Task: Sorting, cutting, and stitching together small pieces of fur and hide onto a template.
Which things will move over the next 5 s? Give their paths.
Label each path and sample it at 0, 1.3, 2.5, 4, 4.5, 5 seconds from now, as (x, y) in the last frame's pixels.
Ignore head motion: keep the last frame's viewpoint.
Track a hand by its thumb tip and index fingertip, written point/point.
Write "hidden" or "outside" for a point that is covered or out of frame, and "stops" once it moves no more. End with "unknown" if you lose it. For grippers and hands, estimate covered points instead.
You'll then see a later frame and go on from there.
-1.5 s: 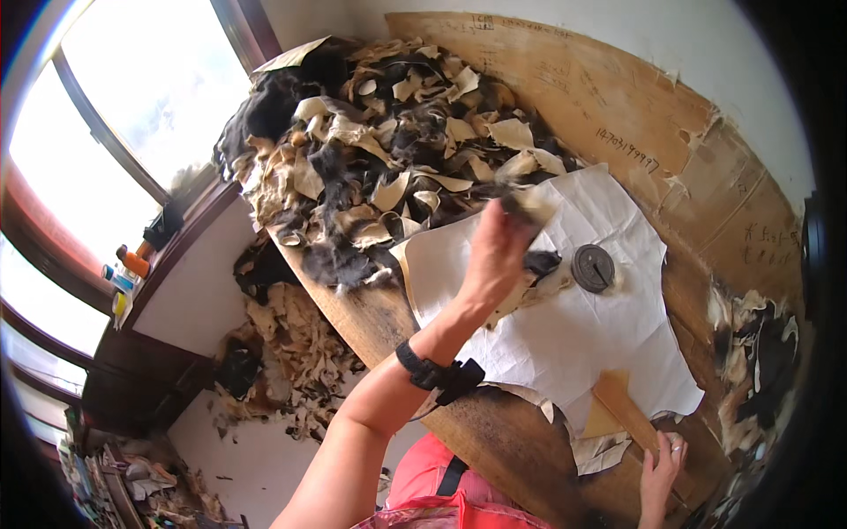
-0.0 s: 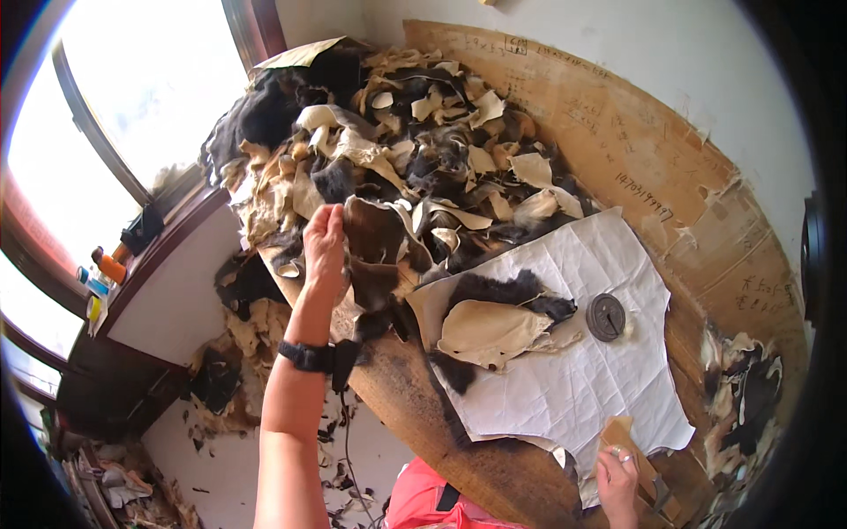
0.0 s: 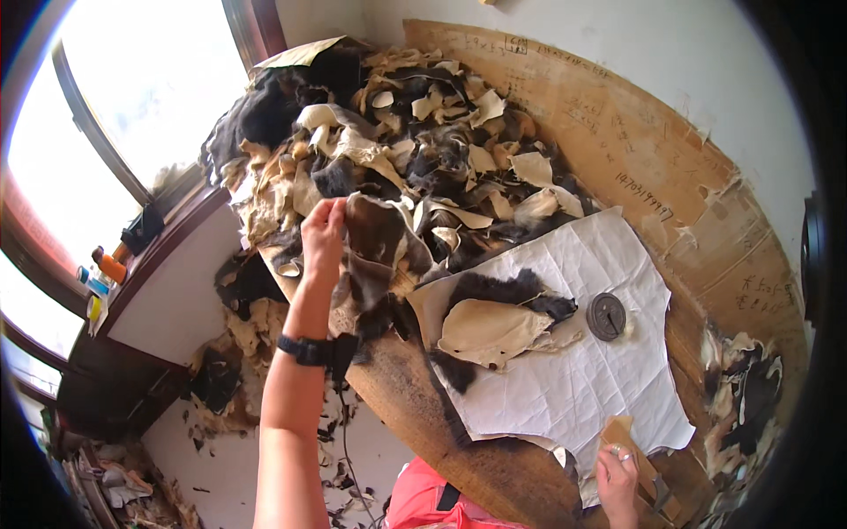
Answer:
brown fur scrap with a hole and pale backing: (379, 249) (562, 497) outside (598, 526) outside outside
metal flared-blade knife: (660, 496) (660, 496) (660, 496) (647, 523) (623, 517) outside
left hand: (340, 197)/(350, 206) (570, 476)/(568, 468) outside/(634, 506) (609, 503)/(614, 493) (611, 505)/(613, 499) (619, 526)/(622, 523)
right hand: (601, 467)/(602, 457) (582, 483)/(584, 472) outside (665, 506)/(651, 508) (633, 508)/(621, 503) (617, 527)/(608, 526)

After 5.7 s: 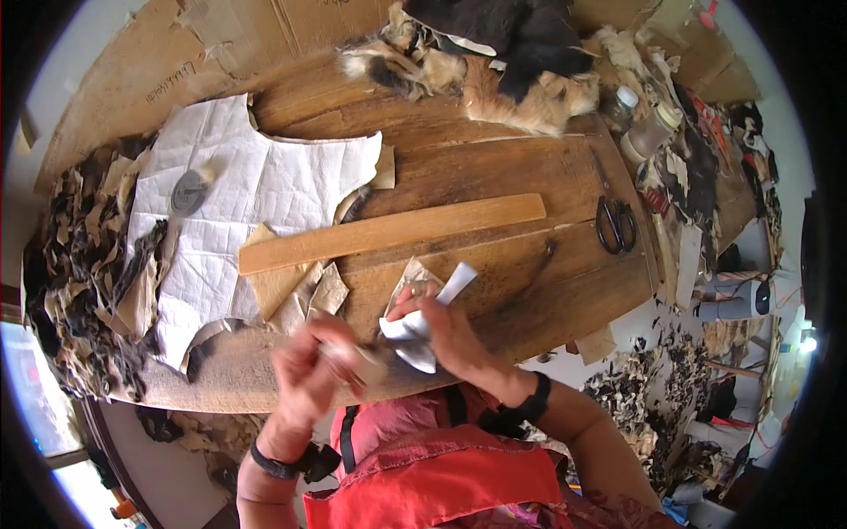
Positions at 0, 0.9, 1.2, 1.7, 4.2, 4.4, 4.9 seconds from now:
brown fur scrap with a hole and pale backing: (397, 324) (382, 322) (389, 347) (401, 356) hidden hidden hidden
metal flared-blade knife: (421, 331) (495, 214) stops
black-handled scissors: (613, 212) (606, 202) (605, 211) (550, 353) hidden hidden hidden
left hand: (348, 349)/(350, 346) (340, 319)/(351, 309) (312, 329)/(321, 317) (342, 365)/(346, 370) (126, 292)/(127, 291) (117, 302)/(115, 299) (112, 359)/(110, 351)
right hand: (420, 305)/(402, 316) (607, 211)/(618, 190) (614, 229)/(626, 203) (548, 340)/(535, 358) (352, 318)/(356, 301) (352, 331)/(355, 316) (324, 312)/(325, 300)

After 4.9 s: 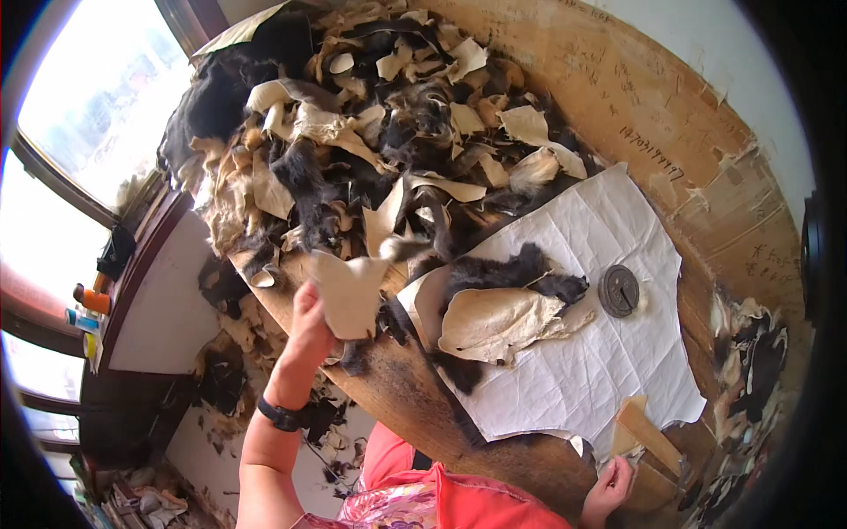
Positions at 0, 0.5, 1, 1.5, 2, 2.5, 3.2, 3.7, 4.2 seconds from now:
gray and white fur strip: (355, 288) (512, 414) (513, 438) (574, 441) (600, 470) (608, 462) (645, 233) stops
left hand: (347, 295)/(352, 283) (486, 421)/(506, 410) (505, 408)/(528, 387) (563, 452)/(571, 421) (583, 464)/(594, 447) (599, 436)/(598, 430) (628, 212)/(619, 189) (422, 165)/(413, 139) (443, 130)/(438, 124)
right hand: (611, 468)/(617, 461) (557, 402)/(515, 389) (532, 448)/(519, 418) (619, 455)/(584, 438) (640, 488)/(640, 481) (636, 502)/(640, 495) (696, 288)/(689, 283) (645, 318)/(643, 317) (643, 320)/(642, 320)

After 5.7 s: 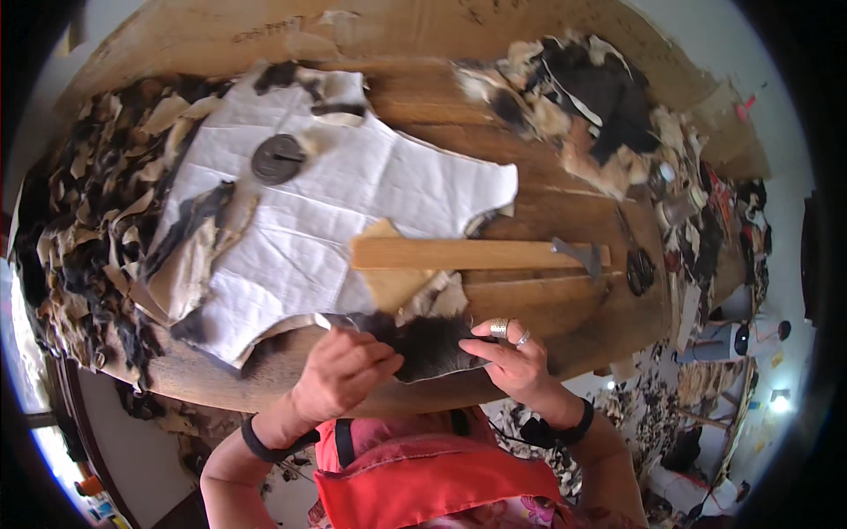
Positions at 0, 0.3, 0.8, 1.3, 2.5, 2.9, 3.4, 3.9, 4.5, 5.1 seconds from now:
metal flared-blade knife: (581, 255) (581, 255) (581, 255) (581, 255) (584, 243) (594, 238) (572, 233) (590, 243) stops
long wooden slat: (479, 254) (479, 254) (479, 254) (479, 254) (491, 199) (485, 194) (475, 226) (496, 228) stops
black-handled scissors: (637, 259) (637, 259) (637, 259) (637, 259) (637, 259) (637, 259) (637, 259) (637, 259) (651, 278) (546, 391)
black fur scrap with ragged cream backing: (423, 346) (459, 353) (475, 408) (480, 346) (482, 364) (482, 364) (477, 359) (474, 348) (467, 362) (524, 420)
white vest-shaped template: (318, 205) (318, 205) (318, 205) (318, 205) (333, 220) (326, 216) (320, 207) stops
left hand: (377, 372)/(391, 354) (353, 377)/(361, 371) (425, 408)/(426, 391) (443, 365)/(429, 387) (418, 356)/(425, 331) (404, 327)/(406, 317) (422, 355)/(414, 347) (443, 359)/(424, 345) (435, 353)/(427, 341) (502, 408)/(504, 392)
right hand: (479, 352)/(465, 341) (508, 359)/(501, 332) (490, 396)/(483, 387) (485, 301)/(493, 293) (579, 261)/(586, 231) (589, 260)/(595, 230) (574, 255)/(573, 226) (639, 251)/(646, 243) (654, 287)/(661, 282) (553, 405)/(554, 371)

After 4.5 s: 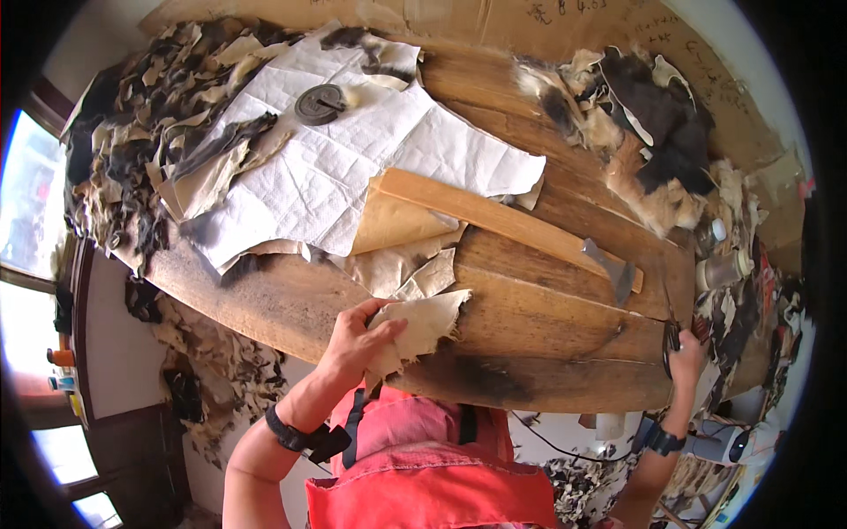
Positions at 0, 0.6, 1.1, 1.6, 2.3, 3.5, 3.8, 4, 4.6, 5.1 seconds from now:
black-handled scissors: (671, 331) (506, 409) (491, 410) (492, 418) (659, 349) hidden hidden (661, 350) stops
black fur scrap with ragged cream backing: (417, 329) (451, 419) (432, 411) (438, 418) (444, 317) (449, 311) (455, 315) (464, 316) (467, 309) (438, 313)
left hand: (403, 322)/(402, 311) (446, 405)/(459, 390) (429, 395)/(435, 384) (445, 407)/(449, 397) (414, 326)/(408, 337) (421, 312)/(413, 291) (421, 306)/(418, 294) (420, 296)/(423, 294) (406, 290)/(408, 281) (418, 299)/(418, 293)
right hand: (672, 346)/(681, 342) (513, 431)/(528, 394) (501, 436)/(521, 415) (490, 444)/(513, 422) (660, 356)/(672, 348) (443, 297)/(430, 279) (439, 297)/(434, 287) (447, 293)/(442, 284) (621, 433)/(621, 430) (540, 337)/(532, 331)

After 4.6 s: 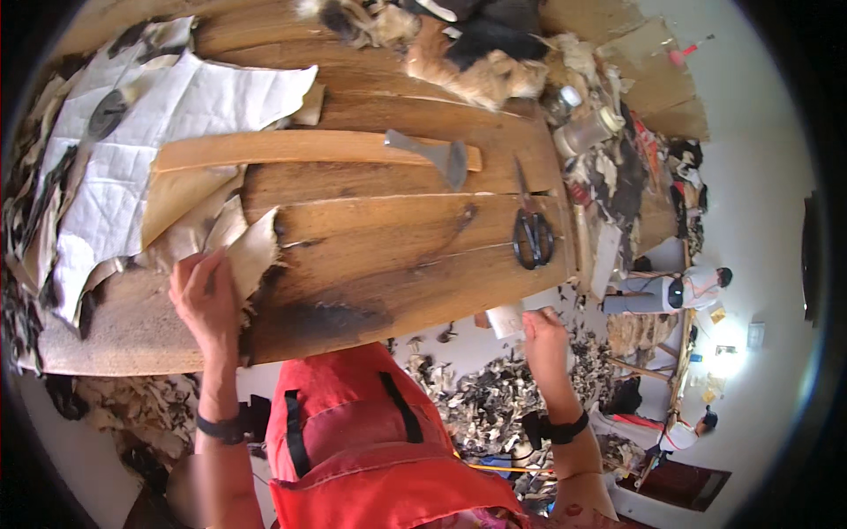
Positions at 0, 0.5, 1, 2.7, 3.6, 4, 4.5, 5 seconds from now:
needle with white thread: hidden (383, 285) (296, 267) (408, 202) (352, 243) (387, 260) (363, 232) (375, 237)
left hand: (218, 264)/(216, 254) (231, 269)/(228, 262) (232, 268)/(228, 261) (233, 266)/(230, 259) (238, 266)/(232, 258) (233, 275)/(216, 251) (253, 288)/(270, 294) (237, 256)/(232, 253)
right hand: (527, 321)/(526, 318) (343, 257)/(329, 254) (232, 231)/(232, 229) (668, 155)/(657, 156) (259, 268)/(262, 259) (478, 281)/(481, 264) (304, 296)/(293, 280) (260, 287)/(263, 279)

